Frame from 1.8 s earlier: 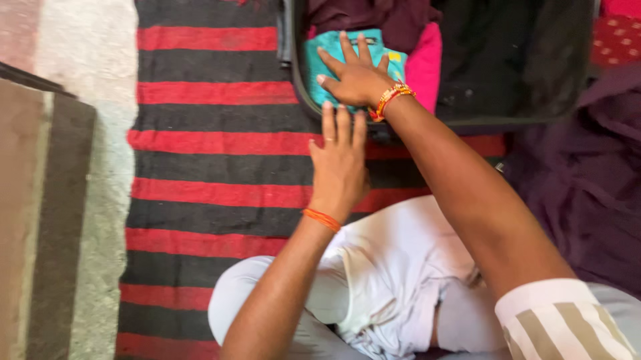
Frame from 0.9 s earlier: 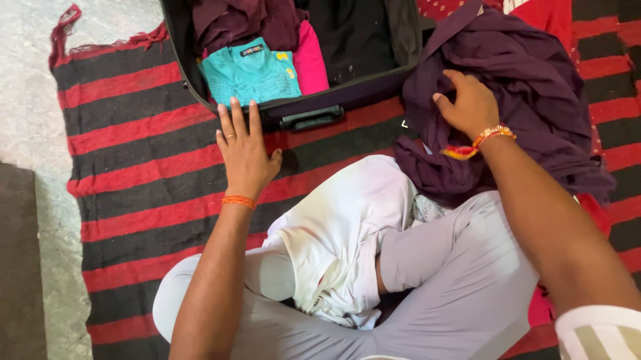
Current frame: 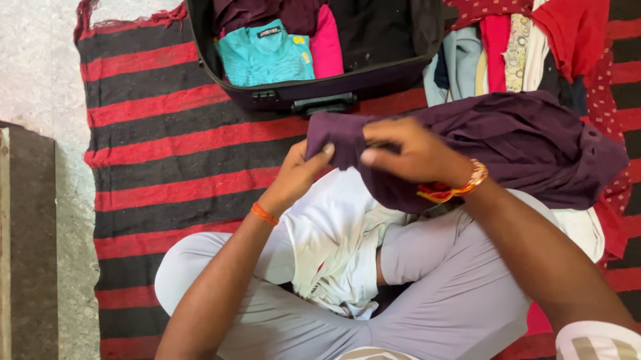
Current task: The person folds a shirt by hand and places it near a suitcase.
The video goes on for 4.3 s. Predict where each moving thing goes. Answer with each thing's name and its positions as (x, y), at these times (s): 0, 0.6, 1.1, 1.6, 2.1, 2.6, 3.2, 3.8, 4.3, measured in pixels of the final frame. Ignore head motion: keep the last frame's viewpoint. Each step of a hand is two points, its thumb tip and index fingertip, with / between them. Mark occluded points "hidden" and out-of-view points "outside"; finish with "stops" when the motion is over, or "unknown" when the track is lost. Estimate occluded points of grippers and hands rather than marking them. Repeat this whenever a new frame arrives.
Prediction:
dark purple button-up shirt: (471, 148) (394, 153) (389, 134) (322, 112) (351, 268) (345, 139) (348, 140) (353, 137) (335, 171)
left hand: (330, 150)/(337, 150) (277, 144)/(295, 121) (181, 74)/(176, 49) (200, 86)/(184, 84) outside (219, 97)/(219, 87) (220, 127)/(223, 92) (248, 117)/(250, 98) (320, 142)/(333, 145)
right hand: (368, 160)/(371, 148) (447, 111)/(431, 94) unknown

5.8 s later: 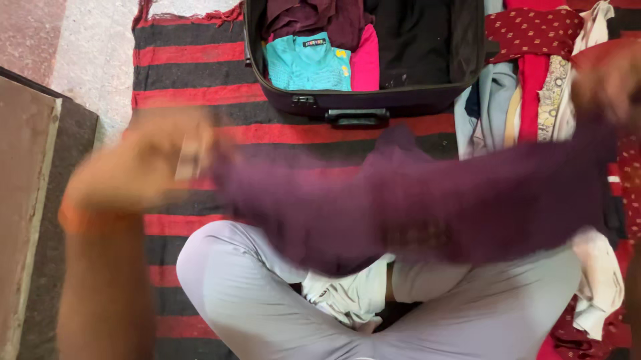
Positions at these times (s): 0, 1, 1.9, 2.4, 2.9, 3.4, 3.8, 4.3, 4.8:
dark purple button-up shirt: (401, 200) (390, 96) (314, 117) (349, 126) (346, 132) (350, 130) (348, 138) (351, 128) (355, 146)
left hand: (209, 154)/(199, 153) (285, 125)/(301, 120) (205, 118)/(209, 90) (325, 152)/(314, 142) (379, 166)/(366, 153) (361, 146)/(358, 138) (288, 55)/(267, 47) (314, 110)/(309, 103) (351, 92)/(343, 78)
right hand: (501, 93)/(497, 80) (521, 114)/(499, 71) (494, 106)/(502, 114) (442, 101)/(435, 98) (383, 211)/(380, 194) (419, 120)/(417, 128) (428, 118)/(418, 103) (421, 108)/(413, 114) (432, 90)/(428, 96)

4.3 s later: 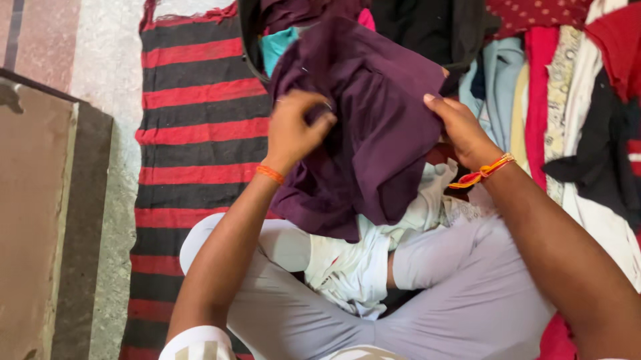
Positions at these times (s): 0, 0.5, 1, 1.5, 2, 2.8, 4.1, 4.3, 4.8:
dark purple button-up shirt: (359, 128) (363, 146) (357, 139) (352, 133) (358, 142) (343, 163) (347, 174) stops
left hand: (319, 112)/(315, 105) (356, 92)/(347, 79) (350, 119)/(361, 100) (333, 96)/(335, 88) (332, 124)/(333, 113) (376, 157)/(373, 138) (368, 164)/(368, 156) (369, 164)/(368, 158) (368, 165)/(363, 159)
right hand: (430, 105)/(423, 111) (442, 86)/(438, 92) (411, 107)/(412, 108) (409, 109)/(404, 102) (434, 98)/(437, 99) (392, 154)/(393, 148) (383, 157)/(387, 146) (384, 161)/(389, 143) (380, 169)/(379, 148)

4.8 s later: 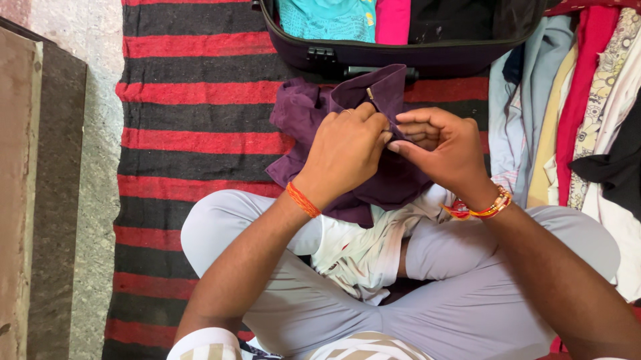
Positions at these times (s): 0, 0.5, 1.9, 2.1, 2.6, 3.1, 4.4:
left hand: (387, 137)/(381, 131) (388, 138)/(391, 109) (387, 142)/(385, 126) (386, 131)/(384, 124) (388, 125)/(386, 127) (391, 127)/(385, 124) (401, 143)/(396, 125)
right hand: (398, 142)/(400, 118) (410, 133)/(413, 121) (400, 136)/(416, 125) (407, 129)/(420, 127) (403, 135)/(408, 128) (404, 131)/(411, 127) (413, 121)/(416, 117)

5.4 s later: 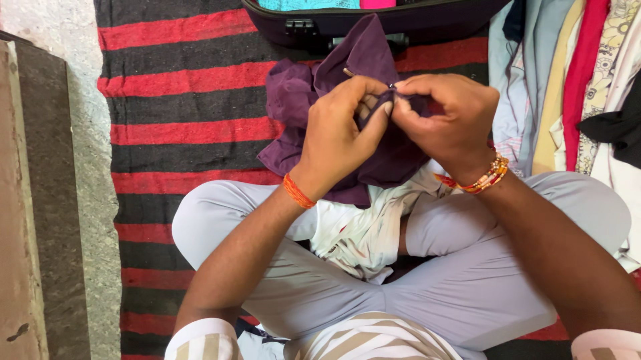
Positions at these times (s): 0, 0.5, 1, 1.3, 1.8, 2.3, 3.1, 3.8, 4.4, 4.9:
dark purple button-up shirt: (356, 118) (350, 117) (347, 114) (355, 116) (349, 128) (349, 116) (370, 113) (352, 123) stops
left hand: (385, 105)/(380, 93) (368, 94)/(368, 62) (339, 73)/(344, 35) (334, 69)/(320, 61) (333, 83)/(326, 83) (327, 48)/(304, 61) (374, 109)/(370, 72) (361, 85)/(354, 73) (378, 98)/(361, 90) (377, 101)/(356, 95)
right hand: (400, 93)/(409, 88) (388, 115)/(386, 97) (380, 124)/(388, 118) (426, 81)/(418, 78) (377, 110)/(400, 101) (385, 106)/(392, 108) (449, 83)/(420, 94) (404, 86)/(416, 83) (392, 101)/(410, 95) (391, 103)/(408, 98)

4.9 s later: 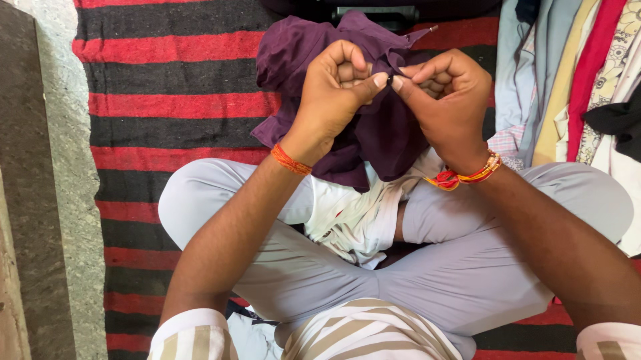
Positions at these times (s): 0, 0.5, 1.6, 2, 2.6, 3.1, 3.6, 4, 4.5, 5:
left hand: (384, 77)/(361, 70) (383, 75)/(360, 72) (391, 78)/(383, 72) (396, 74)/(396, 68) (389, 69)/(388, 72) (386, 73)/(386, 75) (382, 67)/(382, 72) (384, 77)/(389, 81) (381, 75)/(384, 88) (389, 68)/(387, 76)
right hand: (399, 81)/(418, 76) (400, 83)/(416, 71) (409, 71)/(421, 73) (411, 72)/(434, 55) (412, 72)/(428, 58) (403, 77)/(419, 68) (411, 71)/(421, 56) (393, 80)/(411, 67) (386, 84)/(401, 74) (409, 65)/(422, 58)

